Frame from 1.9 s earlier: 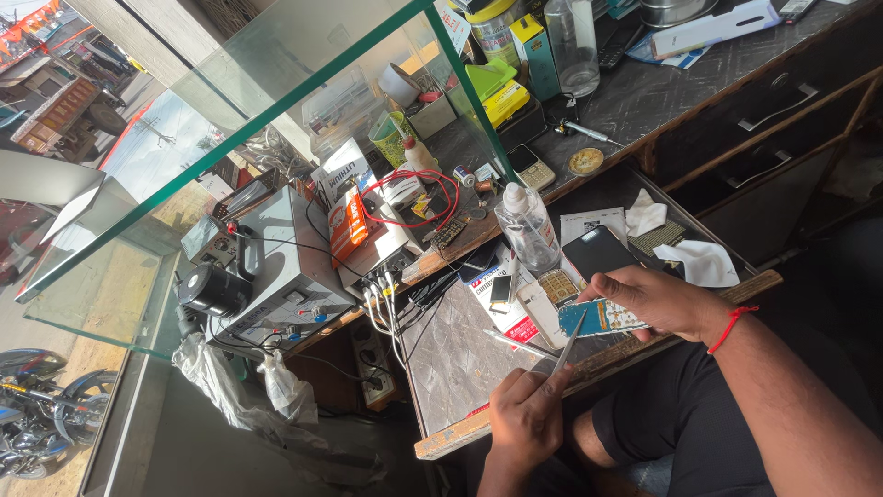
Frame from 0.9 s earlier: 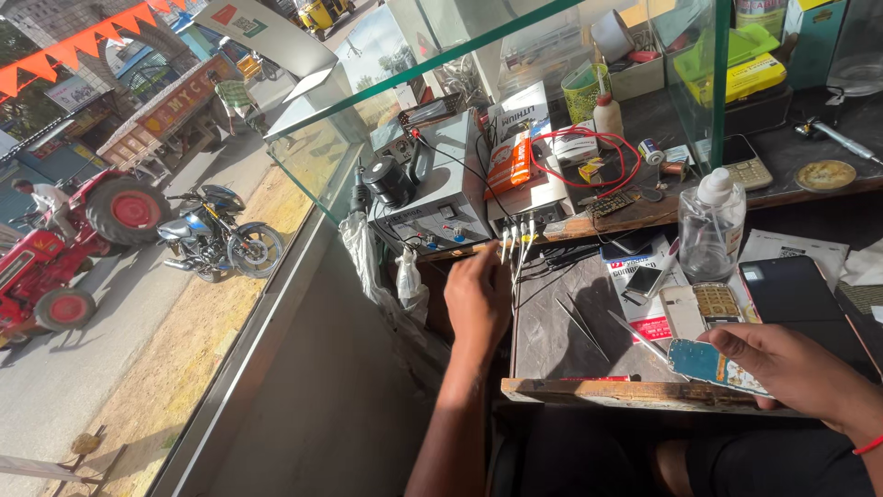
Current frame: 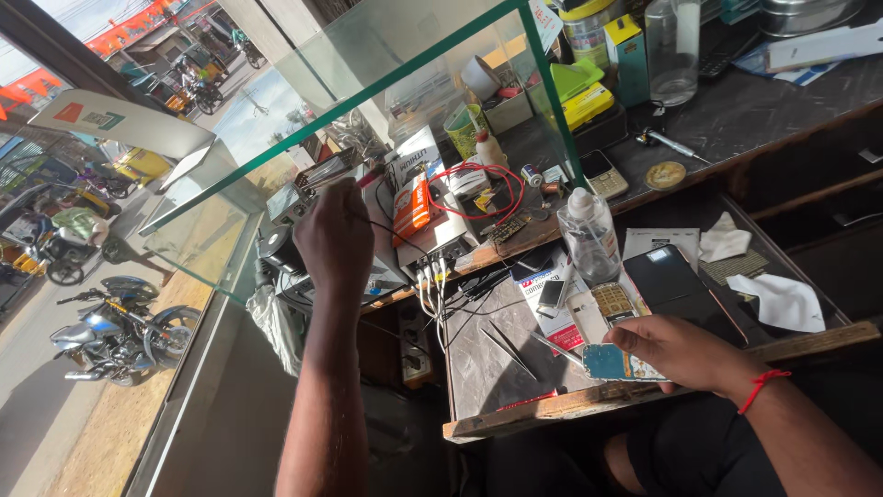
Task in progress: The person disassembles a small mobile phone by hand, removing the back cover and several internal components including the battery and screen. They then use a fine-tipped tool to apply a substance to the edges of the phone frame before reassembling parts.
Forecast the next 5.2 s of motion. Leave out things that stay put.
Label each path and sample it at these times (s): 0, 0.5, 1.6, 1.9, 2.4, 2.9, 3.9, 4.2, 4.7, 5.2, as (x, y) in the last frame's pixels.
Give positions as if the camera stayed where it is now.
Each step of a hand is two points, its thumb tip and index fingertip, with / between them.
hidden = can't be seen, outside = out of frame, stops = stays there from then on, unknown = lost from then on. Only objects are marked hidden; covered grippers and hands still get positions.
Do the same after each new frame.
blue and white phone circuit board: (624, 364) (633, 369) (633, 360) (645, 341) (673, 354) (680, 367) stops
red-handled soldering iron: hidden hidden (522, 270) (515, 360) (579, 404) (588, 417) (600, 418) (599, 418) (605, 416) (608, 414)
left hand: (357, 188)/(356, 187) (646, 199)/(643, 196) (529, 276)/(512, 281) (500, 379)/(503, 357) (596, 403)/(587, 385) (614, 416)/(602, 398) (625, 417)/(613, 398) (626, 416)/(614, 398) (632, 414)/(618, 396) (636, 413)/(622, 395)
right hand: (608, 330)/(614, 355) (616, 339)/(629, 367) (627, 337)/(617, 338) (656, 380)/(632, 314) (666, 383)/(668, 324) (674, 396)/(678, 342) stops

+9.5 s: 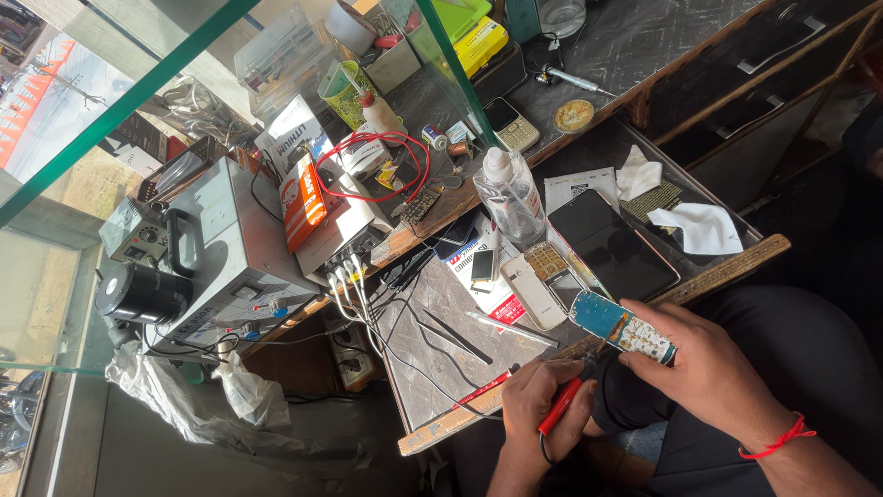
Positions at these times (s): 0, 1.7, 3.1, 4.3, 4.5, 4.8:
blue and white phone circuit board: (622, 329) (621, 315) (610, 350) (556, 382) (543, 381) (510, 389)
red-handled soldering iron: (567, 396) (574, 417) (551, 427) (406, 432) (405, 433) (382, 438)
left hand: (594, 386)/(576, 370) (594, 421)/(577, 401) (576, 415)/(559, 399) (411, 417)/(403, 407) (411, 414)/(401, 404) (390, 435)/(376, 403)
right hand: (617, 358)/(618, 298) (612, 372)/(608, 324) (606, 384)/(606, 323) (546, 417)/(549, 356) (530, 419)/(533, 359) (503, 427)/(500, 370)

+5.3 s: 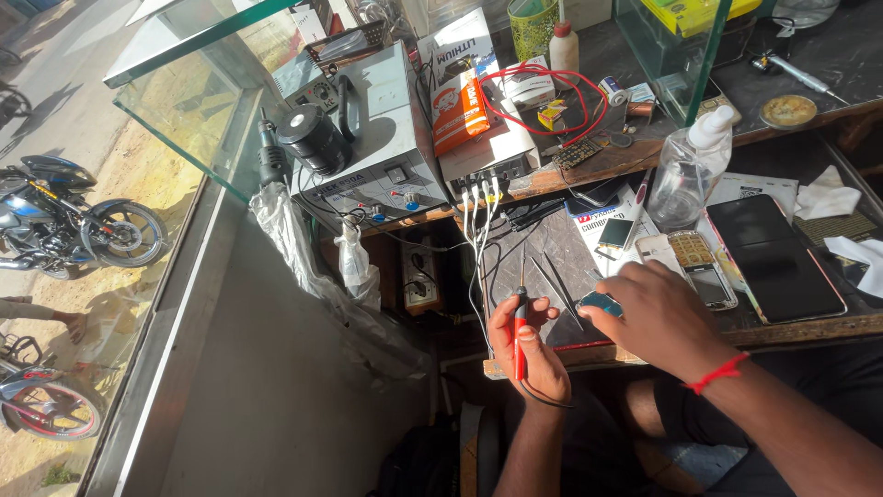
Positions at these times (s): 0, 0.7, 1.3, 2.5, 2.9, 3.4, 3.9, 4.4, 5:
blue and white phone circuit board: (602, 305) (629, 314) (629, 314) (629, 314) (629, 314) (629, 314) (629, 314) (624, 305) (622, 302)
red-handled soldering iron: (520, 329) (497, 331) (540, 323) (595, 290) (598, 289) (598, 288) (598, 288) (595, 292) (597, 296)
metal tweezers: (557, 289) (547, 236) (657, 315) (665, 305) (668, 306) (666, 307) (658, 305) hidden hidden
left hand: (525, 330)/(515, 299) (491, 342)/(490, 306) (556, 301)/(564, 287) (616, 288)/(604, 255) (619, 288)/(608, 254) (615, 285)/(608, 250) (614, 283)/(606, 249) (623, 306)/(603, 252) (625, 326)/(609, 260)
right hand: (587, 320)/(601, 288) (563, 258)/(572, 252) (681, 317)/(673, 306) (684, 301)/(677, 301) (688, 303)/(682, 304) (682, 306)/(678, 306) (685, 328)/(672, 307) (684, 337)/(671, 312) (678, 336)/(664, 307)

